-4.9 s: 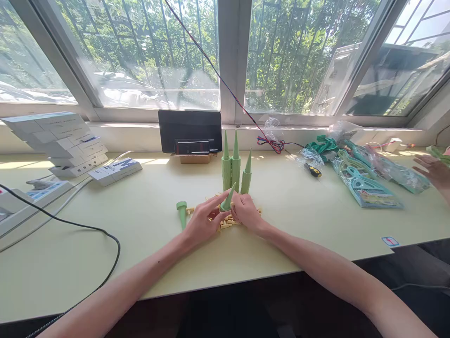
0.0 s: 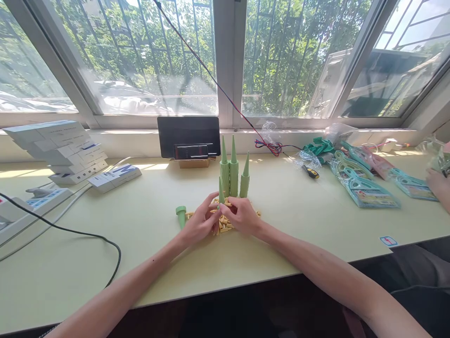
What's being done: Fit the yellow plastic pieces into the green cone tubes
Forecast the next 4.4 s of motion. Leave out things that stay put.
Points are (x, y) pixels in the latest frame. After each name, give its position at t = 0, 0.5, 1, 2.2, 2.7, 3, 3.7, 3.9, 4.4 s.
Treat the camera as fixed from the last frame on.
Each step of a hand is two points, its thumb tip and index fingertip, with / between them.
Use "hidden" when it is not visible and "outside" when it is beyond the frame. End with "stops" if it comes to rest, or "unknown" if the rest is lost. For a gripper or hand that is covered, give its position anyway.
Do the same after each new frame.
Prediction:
left hand: (224, 209)/(225, 194) (223, 209)/(230, 202) (223, 209)/(231, 209) (225, 212)/(228, 209) stops

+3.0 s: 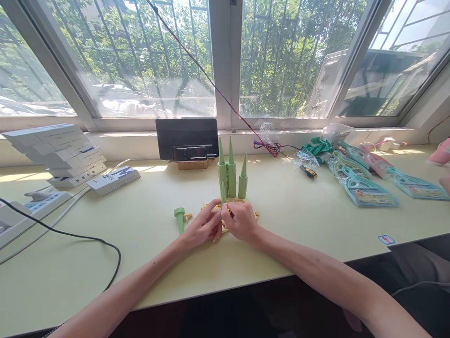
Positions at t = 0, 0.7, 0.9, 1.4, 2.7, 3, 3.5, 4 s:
green cone tube: (224, 195) (224, 196) (224, 196) (224, 195) (222, 195) (210, 188) (195, 184) (199, 185)
yellow plastic valve piece: hidden hidden hidden hidden (222, 206) (215, 195) (205, 187) (206, 190)
left hand: (224, 213)/(227, 210) (223, 213)/(227, 209) (223, 213)/(227, 209) (223, 214)/(226, 209) (220, 208)/(226, 208) (210, 196)/(215, 192) (202, 192)/(199, 191) (202, 195)/(201, 190)
right hand: (224, 206)/(232, 219) (225, 205)/(232, 219) (225, 205)/(232, 219) (225, 205)/(234, 218) (218, 209)/(233, 218) (221, 205)/(232, 216) (218, 213)/(213, 213) (201, 233)/(197, 227)

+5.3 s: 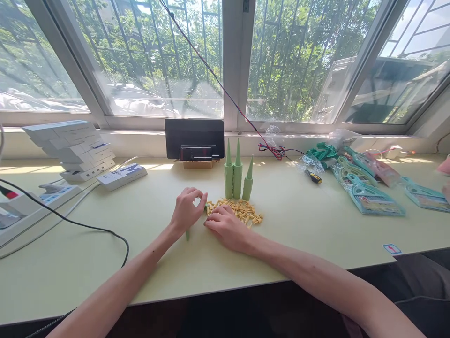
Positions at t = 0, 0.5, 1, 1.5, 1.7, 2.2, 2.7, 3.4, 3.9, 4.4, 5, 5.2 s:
green cone tube: (205, 207) (203, 203) (202, 200) (200, 196) stops
left hand: (206, 194)/(203, 203) (214, 199)/(209, 210) (213, 198)/(209, 209) (217, 203)/(216, 205) (220, 207)/(220, 207) (220, 205)/(218, 208) (222, 209)/(220, 210) (218, 204)/(217, 210) (216, 203)/(214, 210) (215, 201)/(213, 208) (219, 206)/(218, 210) (218, 204)/(216, 209)
right hand: (212, 224)/(209, 233) (211, 224)/(207, 231) (210, 219)/(209, 225) (225, 201)/(221, 201) (226, 201)/(223, 201) (222, 204)/(221, 204) (223, 204)/(223, 203) (223, 202)/(221, 208) (230, 197)/(224, 204) (228, 198)/(225, 204) (225, 200)/(224, 208) (224, 201)/(225, 211)

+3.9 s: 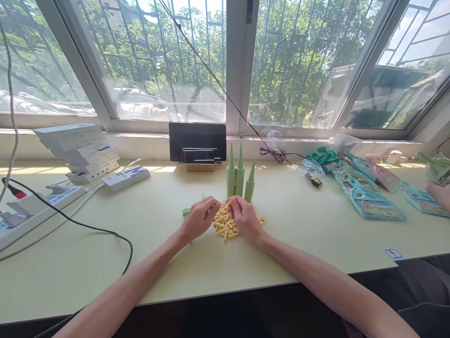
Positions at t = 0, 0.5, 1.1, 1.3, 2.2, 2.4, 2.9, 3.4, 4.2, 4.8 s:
green cone tube: (204, 197) (204, 197) (204, 197) (204, 197) (204, 197) (206, 203) (207, 202) (205, 194) (197, 184) (212, 191)
left hand: (218, 205)/(216, 213) (217, 203)/(215, 210) (221, 208)/(220, 212) (221, 207)/(218, 211) (206, 196)/(206, 197) (209, 199)/(205, 199) (212, 204)/(206, 202) (206, 194)/(202, 193) (208, 190)/(206, 189) (220, 201)/(217, 198)

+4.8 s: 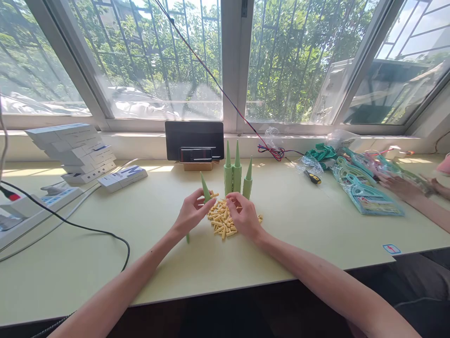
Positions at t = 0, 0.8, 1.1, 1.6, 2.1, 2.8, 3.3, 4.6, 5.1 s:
green cone tube: (205, 190) (209, 195) (209, 195) (208, 193) (210, 193) stops
yellow plastic valve piece: (214, 194) (217, 201) stops
left hand: (218, 200)/(214, 197) (220, 205)/(218, 206) (220, 204)/(217, 206) (218, 202)/(216, 203) (219, 200)/(218, 205) (219, 200)/(218, 207) (219, 201)/(217, 208) (221, 203)/(221, 205) (219, 201)/(220, 206)

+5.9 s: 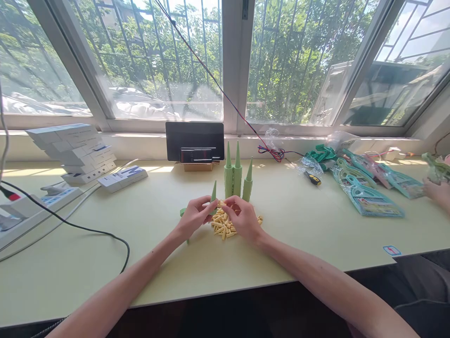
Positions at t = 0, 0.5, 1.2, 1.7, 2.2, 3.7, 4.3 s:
right hand: (223, 205)/(224, 208) (223, 205)/(224, 209) (222, 206)/(227, 217) (221, 207)/(231, 219) (223, 204)/(229, 222) (223, 206)/(228, 219) (220, 208)/(225, 215)

